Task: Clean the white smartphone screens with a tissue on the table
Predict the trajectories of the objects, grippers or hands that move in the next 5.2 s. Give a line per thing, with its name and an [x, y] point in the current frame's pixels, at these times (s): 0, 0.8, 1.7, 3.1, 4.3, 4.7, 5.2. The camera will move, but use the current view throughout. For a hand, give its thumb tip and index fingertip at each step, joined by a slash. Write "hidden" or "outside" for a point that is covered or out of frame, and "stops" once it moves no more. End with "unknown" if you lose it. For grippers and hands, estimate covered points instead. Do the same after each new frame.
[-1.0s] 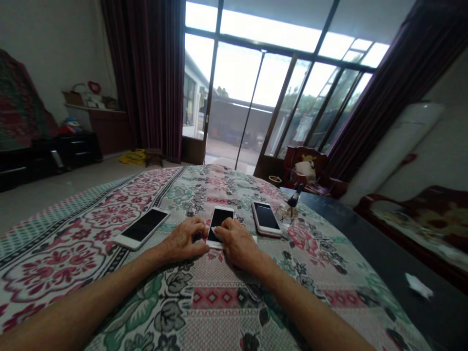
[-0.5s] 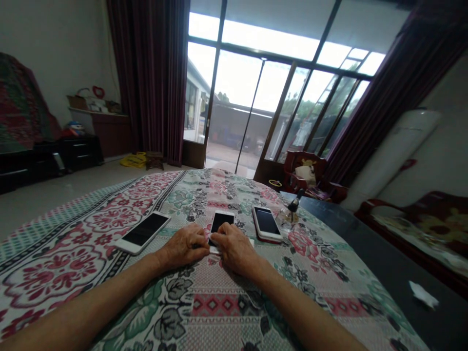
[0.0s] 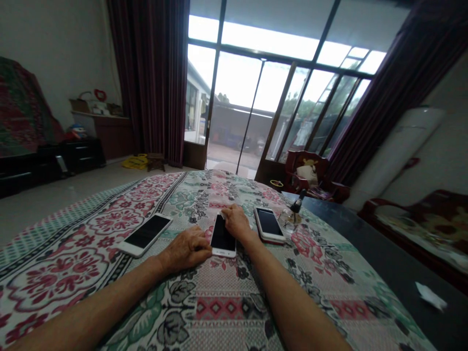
white tissue: [222, 214] [218, 218] [214, 237] [238, 213] [220, 223] [224, 221] [233, 214]
right hand: [227, 215]/[222, 217] [223, 223]/[216, 224] [219, 248]/[212, 243] [244, 216]/[239, 212] [224, 216]/[217, 216] [230, 216]/[221, 213] [238, 211]/[232, 204]

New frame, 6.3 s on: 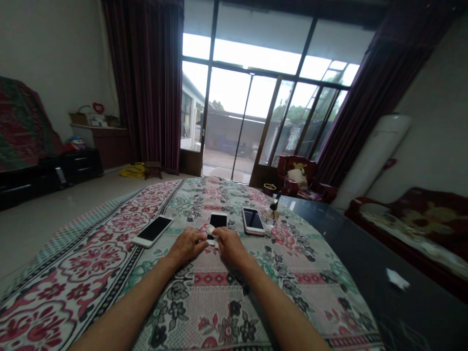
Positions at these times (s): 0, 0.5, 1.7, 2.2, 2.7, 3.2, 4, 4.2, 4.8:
white tissue: [211, 230] [222, 225] [208, 231] [206, 234] [208, 236] [219, 223] [220, 215] [222, 218] [210, 223]
left hand: [206, 242]/[206, 244] [207, 242]/[206, 243] [204, 241]/[204, 239] [200, 238]/[205, 223] [195, 241]/[205, 220] [206, 243]/[207, 241] [206, 242]/[207, 243] stops
right hand: [219, 239]/[212, 236] [226, 224]/[219, 221] [215, 233]/[208, 229] [218, 242]/[208, 238] [221, 242]/[211, 239] [223, 224]/[218, 221] [225, 216]/[220, 209] [226, 220]/[219, 216] [217, 230]/[210, 228]

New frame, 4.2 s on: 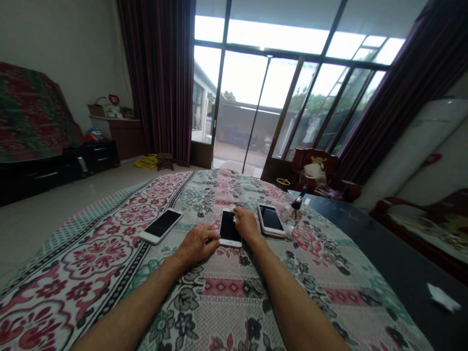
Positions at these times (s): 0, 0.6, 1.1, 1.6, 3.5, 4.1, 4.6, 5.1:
white smartphone: [231, 228] [230, 227] [231, 227] [229, 227] [230, 227] [230, 227] [221, 226] [221, 226]
white tissue: [235, 215] [222, 220] [222, 238] [224, 222] [235, 220] [233, 208] [234, 213] [234, 219]
left hand: [218, 241]/[219, 242] [218, 242]/[217, 245] [218, 242]/[218, 245] [218, 243]/[217, 247] [219, 242]/[219, 245] [217, 241]/[217, 243] [201, 229]/[206, 229] [214, 243]/[209, 226]
right hand: [240, 217]/[232, 213] [231, 229]/[222, 226] [232, 252]/[223, 249] [232, 232]/[223, 229] [243, 225]/[231, 220] [239, 214]/[232, 211] [244, 221]/[240, 218] [239, 223]/[233, 216]

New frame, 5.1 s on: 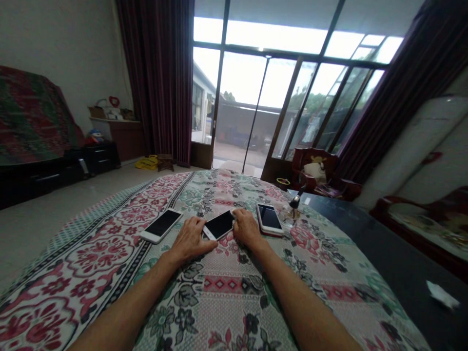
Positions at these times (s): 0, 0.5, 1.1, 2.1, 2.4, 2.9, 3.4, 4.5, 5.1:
white tissue: [233, 218] [215, 221] [230, 213] [210, 224] [232, 214] [216, 217] [208, 227] [212, 221] [212, 237]
right hand: [238, 222]/[232, 215] [226, 232]/[216, 231] [234, 222]/[228, 220] [219, 232]/[210, 229] [237, 221]/[230, 219] [225, 227]/[215, 222] [221, 234]/[210, 235] [223, 230]/[213, 225] [227, 239]/[214, 244]

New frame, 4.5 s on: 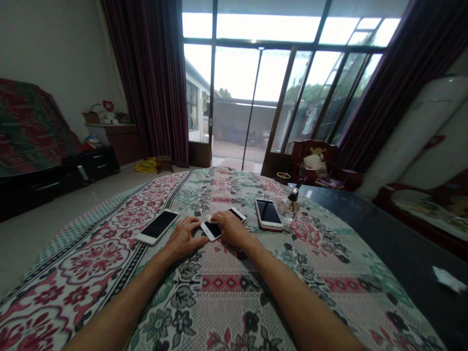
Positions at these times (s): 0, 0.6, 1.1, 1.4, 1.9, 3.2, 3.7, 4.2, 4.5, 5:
white tissue: [210, 219] [209, 236] [215, 235] [216, 238] [226, 243] [221, 237] [223, 227] [206, 236] [217, 232] [210, 233]
left hand: [207, 238]/[206, 227] [205, 240]/[205, 225] [196, 237]/[206, 227] [196, 237]/[205, 227] [200, 238]/[206, 226] [203, 240]/[202, 222] stops
right hand: [221, 228]/[211, 223] [225, 236]/[212, 242] [228, 233]/[213, 238] [226, 237]/[215, 239] [221, 232]/[214, 233] [223, 229]/[220, 232] [226, 225]/[223, 225] [215, 237]/[205, 239] [226, 231]/[215, 231] [215, 227]/[211, 226]

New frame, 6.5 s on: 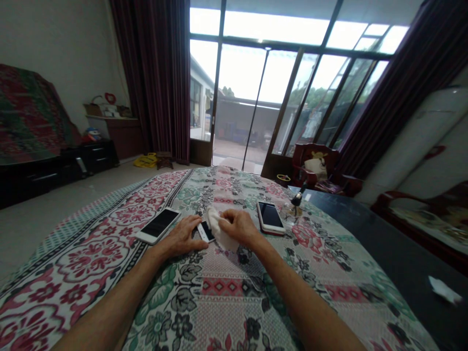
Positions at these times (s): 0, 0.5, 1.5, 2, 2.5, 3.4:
white tissue: [220, 230] [213, 220] [227, 217] [223, 219] [219, 216] [212, 216]
right hand: [223, 222]/[220, 224] [216, 234]/[214, 229] [230, 222]/[226, 223] [226, 226]/[223, 223] [221, 223]/[219, 221] [216, 226]/[212, 223]

